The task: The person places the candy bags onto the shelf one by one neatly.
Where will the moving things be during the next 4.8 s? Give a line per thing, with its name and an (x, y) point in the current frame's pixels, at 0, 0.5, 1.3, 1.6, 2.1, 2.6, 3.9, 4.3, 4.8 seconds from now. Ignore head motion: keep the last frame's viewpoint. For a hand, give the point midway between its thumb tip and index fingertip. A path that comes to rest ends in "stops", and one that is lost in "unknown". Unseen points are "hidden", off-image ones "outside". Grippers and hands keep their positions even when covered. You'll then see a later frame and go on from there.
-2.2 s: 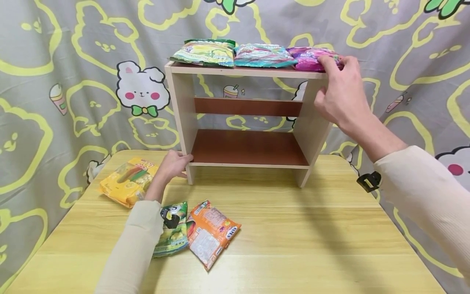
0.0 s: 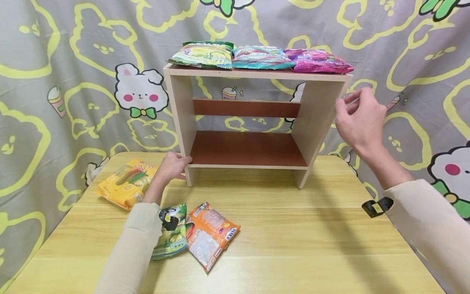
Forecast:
right hand: (347, 97) (324, 136) (309, 161) (307, 162) stops

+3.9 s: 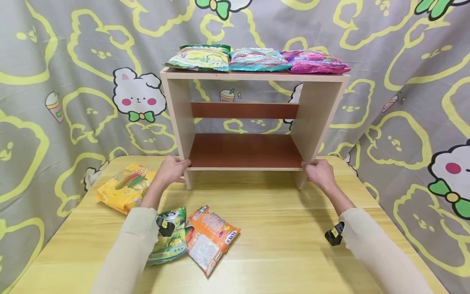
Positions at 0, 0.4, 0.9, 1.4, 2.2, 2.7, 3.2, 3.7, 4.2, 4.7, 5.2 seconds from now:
yellow mango candy bag: (128, 187) (128, 187) (128, 187) (128, 187) (134, 187) (137, 187) (143, 190) (150, 193) stops
left hand: (189, 166) (189, 167) (184, 167) (175, 170) (129, 172) (132, 175) (142, 184) (154, 186) (158, 185) (137, 183) (132, 179)

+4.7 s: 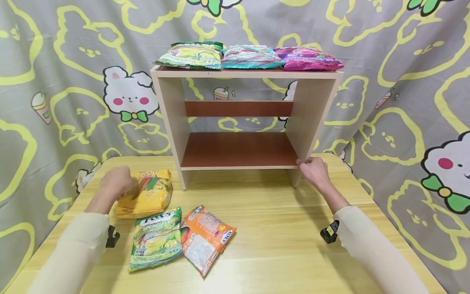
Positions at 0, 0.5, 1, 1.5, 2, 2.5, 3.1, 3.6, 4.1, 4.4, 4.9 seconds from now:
yellow mango candy bag: (145, 194) (145, 194) (145, 194) (145, 194) (146, 191) (147, 188) (149, 186) (150, 185) (150, 183) (148, 183) (144, 183)
left hand: (130, 184) (125, 180) (132, 188) (131, 185) (133, 182) (132, 177) (142, 180) (141, 178) (143, 174) stops

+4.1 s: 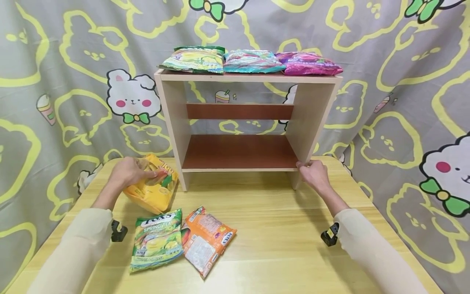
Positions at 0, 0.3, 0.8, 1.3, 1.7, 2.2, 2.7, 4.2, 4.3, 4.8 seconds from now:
yellow mango candy bag: (151, 184) (150, 185) (146, 184) (145, 189) (156, 198) (185, 190) (214, 158) (246, 150) (249, 151) (251, 152)
left hand: (145, 175) (144, 174) (144, 172) (151, 172) (163, 185) (193, 177) (216, 142) (232, 145) (234, 146) (235, 149)

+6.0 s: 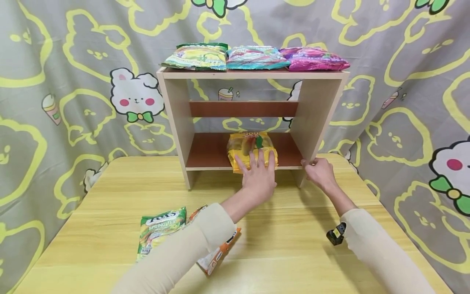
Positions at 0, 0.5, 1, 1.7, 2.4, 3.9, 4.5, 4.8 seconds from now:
yellow mango candy bag: (253, 151) (253, 151) (261, 148) (268, 144) (268, 144) (277, 141) stops
left hand: (276, 167) (275, 168) (282, 164) (288, 159) (286, 157) (292, 163) unknown

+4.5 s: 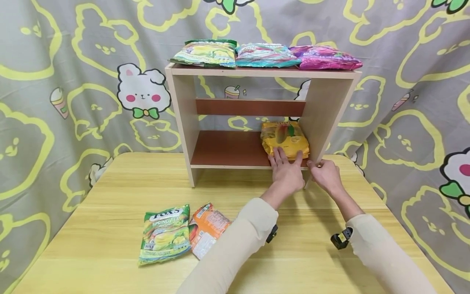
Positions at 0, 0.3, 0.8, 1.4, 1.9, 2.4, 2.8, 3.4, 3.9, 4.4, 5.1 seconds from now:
green Fox's candy bag: (166, 234) (166, 234) (166, 234) (166, 234) (166, 234) (166, 234) (166, 234) (166, 234) (166, 235) (165, 228) (169, 211)

